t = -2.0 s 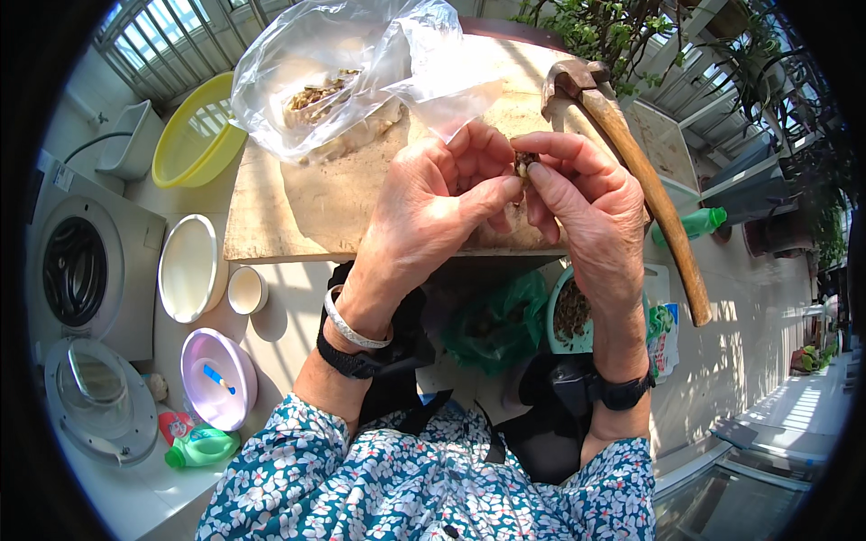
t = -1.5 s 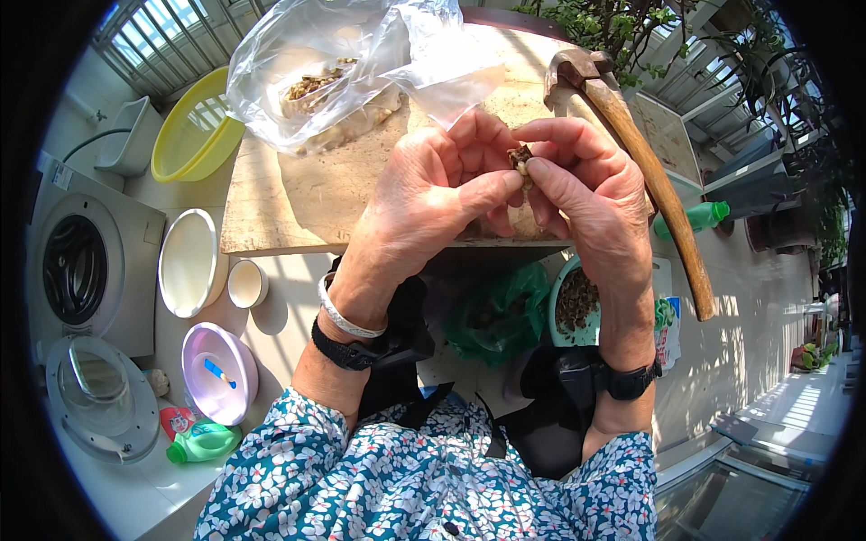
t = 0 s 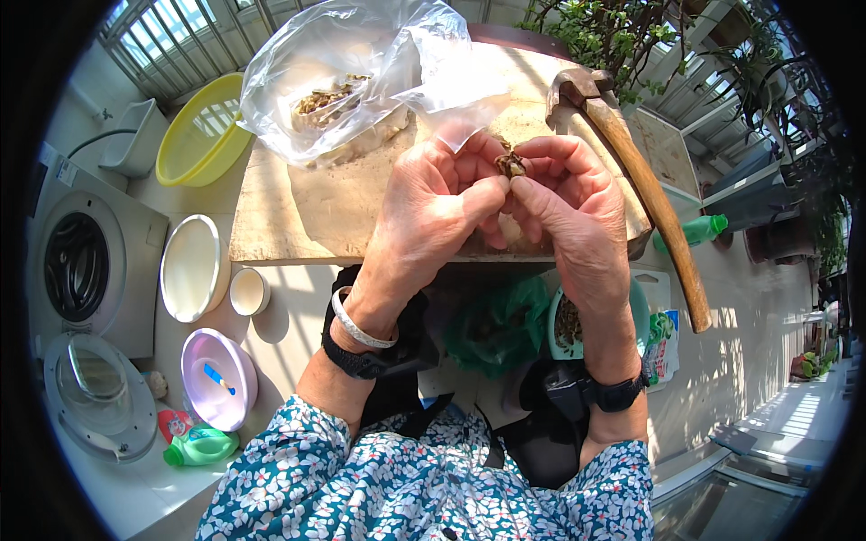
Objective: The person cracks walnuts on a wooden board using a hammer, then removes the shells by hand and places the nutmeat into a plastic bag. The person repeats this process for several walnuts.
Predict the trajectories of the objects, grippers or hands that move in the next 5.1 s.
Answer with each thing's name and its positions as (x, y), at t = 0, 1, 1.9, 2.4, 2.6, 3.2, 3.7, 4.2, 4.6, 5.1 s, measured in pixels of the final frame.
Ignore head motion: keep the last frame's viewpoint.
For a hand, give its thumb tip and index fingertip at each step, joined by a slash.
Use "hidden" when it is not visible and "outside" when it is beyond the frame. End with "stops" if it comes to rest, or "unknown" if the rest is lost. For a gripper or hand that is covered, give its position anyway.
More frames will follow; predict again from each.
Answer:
cracked walnut piece: (510, 164) (510, 155) (514, 161) (516, 162) (527, 168) (529, 164) (519, 170) (523, 164) (532, 151) (515, 130)
left hand: (511, 181)/(513, 160) (502, 172)/(502, 145) (503, 176)/(505, 153) (503, 176)/(513, 148) (513, 187)/(522, 160) (515, 182)/(514, 158) (519, 178)/(519, 162) (513, 172)/(516, 165) (524, 164)/(532, 142) (509, 134)/(515, 120)
right hand: (520, 178)/(519, 148) (512, 174)/(518, 165) (518, 174)/(530, 168) (539, 164)/(525, 150) (542, 165)/(537, 153) (561, 145)/(540, 154) (535, 155)/(527, 162) (534, 152)/(525, 162) (552, 138)/(539, 149) (559, 151)/(531, 147)

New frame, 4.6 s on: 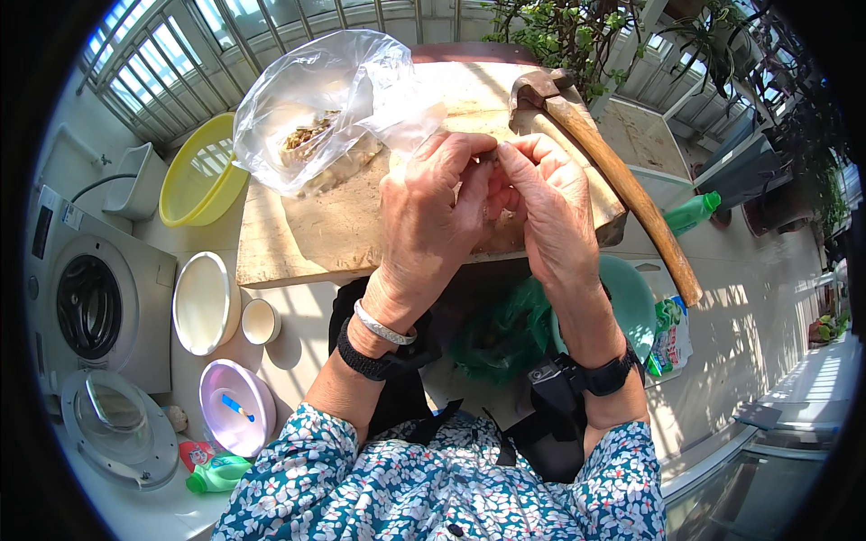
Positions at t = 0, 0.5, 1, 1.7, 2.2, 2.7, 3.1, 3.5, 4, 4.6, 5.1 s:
cracked walnut piece: (492, 157) (476, 140) (473, 162) hidden hidden hidden (419, 192) (469, 191) (467, 176) (475, 175) (482, 183)
small pale walnut kernel: hidden (498, 163) (517, 160) (507, 179) (494, 171) (406, 146) hidden hidden hidden hidden hidden
left hand: (485, 169)/(488, 148) (466, 145)/(472, 131) (460, 164)/(467, 155) (498, 186)/(501, 165) (487, 171)/(490, 175) (402, 172)/(376, 154) (306, 122)/(295, 114) (447, 200)/(464, 174) (460, 181)/(461, 166) (463, 178)/(471, 162) (465, 181)/(475, 173)
right hand: (506, 141)/(498, 154) (516, 152)/(491, 153) (533, 149)/(508, 142) (516, 159)/(495, 152) (504, 176)/(489, 157) (534, 158)/(523, 137) (501, 182)/(502, 170) (498, 205)/(495, 179) (513, 206)/(507, 183) (508, 173)/(506, 154) (488, 196)/(483, 165)

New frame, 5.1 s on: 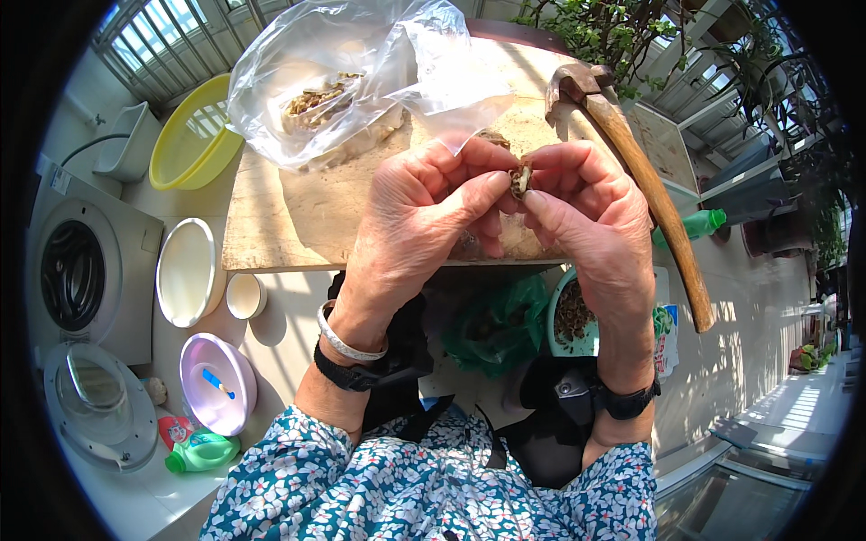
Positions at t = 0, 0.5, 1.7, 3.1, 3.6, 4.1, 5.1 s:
cracked walnut piece: (521, 180) (523, 182) (519, 172) (512, 176) (510, 173) (495, 151) (508, 169)
left hand: (505, 175)/(515, 168) (512, 187)/(517, 172) (505, 179)/(511, 167) (502, 182)/(510, 170) (495, 168)/(501, 158) (483, 152)/(489, 139) (496, 168)/(500, 162)
right hand: (529, 196)/(525, 159) (537, 187)/(527, 156) (522, 181)/(520, 163) (524, 175)/(522, 163) (529, 165)/(528, 160) (532, 156)/(529, 146) (499, 186)/(513, 162)

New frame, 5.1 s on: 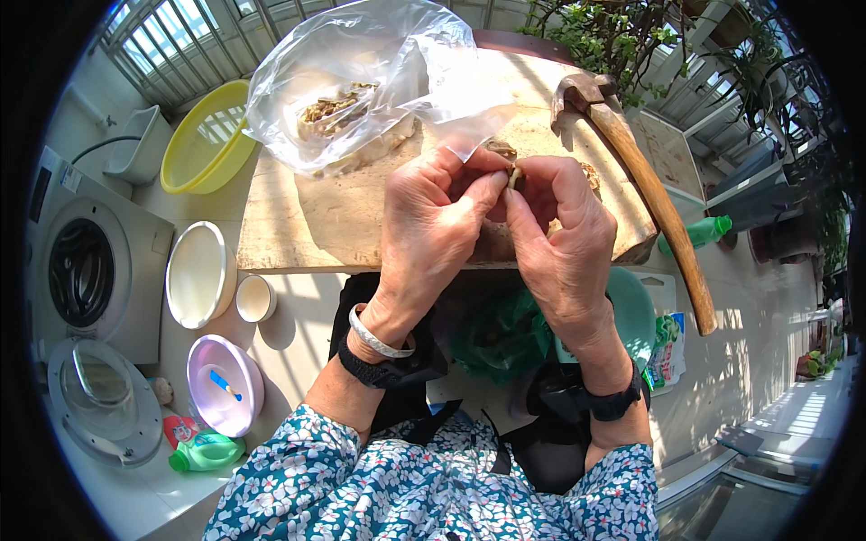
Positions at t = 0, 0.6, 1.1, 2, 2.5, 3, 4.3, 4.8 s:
right hand: (506, 193)/(518, 170) (527, 176)/(517, 180) (535, 166)/(518, 190) (546, 168)/(526, 187) (530, 194)/(538, 173) (527, 194)/(540, 177) (529, 194)/(525, 177) (538, 189)/(532, 180)

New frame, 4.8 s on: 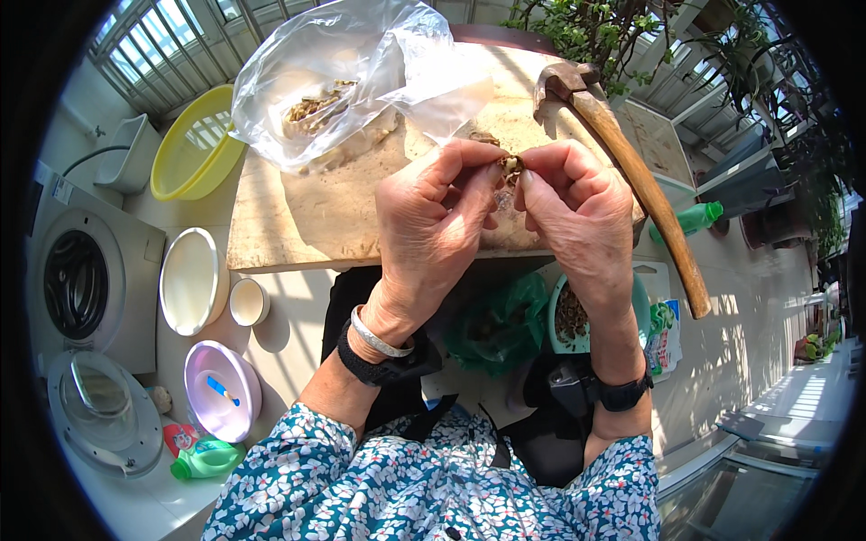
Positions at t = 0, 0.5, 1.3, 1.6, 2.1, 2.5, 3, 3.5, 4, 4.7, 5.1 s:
claw hammer with wooden handle: (631, 162) (631, 162) (631, 162) (631, 162) (631, 162) (631, 162) (629, 164) (641, 172) (652, 302) (598, 329) (617, 320)
cracked walnut piece: (511, 166) (511, 171) (490, 163) (494, 180) (499, 190) (498, 191) (488, 189) (497, 192) (509, 194) (514, 194) (522, 199)
left hand: (493, 174)/(501, 164) (493, 178)/(497, 168) (473, 169)/(476, 162) (469, 182)/(469, 174) (456, 151)/(468, 140) (499, 206)/(493, 180) (488, 203)/(491, 176) (490, 198)/(495, 182) (498, 197)/(509, 182) (504, 194)/(503, 183) (507, 195)/(510, 185)
right hand: (521, 176)/(516, 168) (521, 171)/(516, 175) (525, 159)/(527, 162) (613, 189)/(605, 177) (586, 204)/(578, 190) (598, 185)/(593, 174) (641, 201)/(654, 170) (647, 200)/(663, 163) (640, 367)/(654, 275) (583, 431)/(626, 326) (599, 432)/(643, 321)

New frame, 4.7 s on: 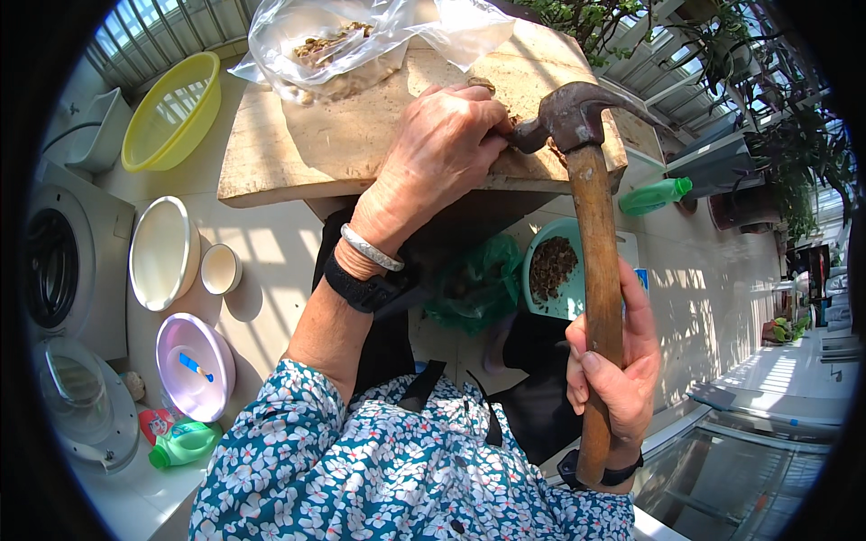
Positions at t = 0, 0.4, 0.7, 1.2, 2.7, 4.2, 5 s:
claw hammer with wooden handle: (599, 250) (618, 240) (628, 230) (607, 237) (603, 238) (608, 128) (593, 80)
cracked walnut piece: (509, 138) (516, 142) (515, 142) (513, 143) (508, 142) (504, 125) (530, 117)
left hand: (499, 137)/(499, 127) (502, 138)/(504, 129) (502, 139)/(504, 130) (499, 140)/(502, 131) (495, 137)/(495, 131) (488, 133)/(491, 118) (516, 117)/(522, 108)
right hand: (586, 362)/(617, 262) (603, 361)/(633, 256) (610, 351)/(636, 253) (601, 346)/(630, 251) (598, 343)/(619, 251) (598, 149)/(604, 99) (538, 127)/(547, 94)

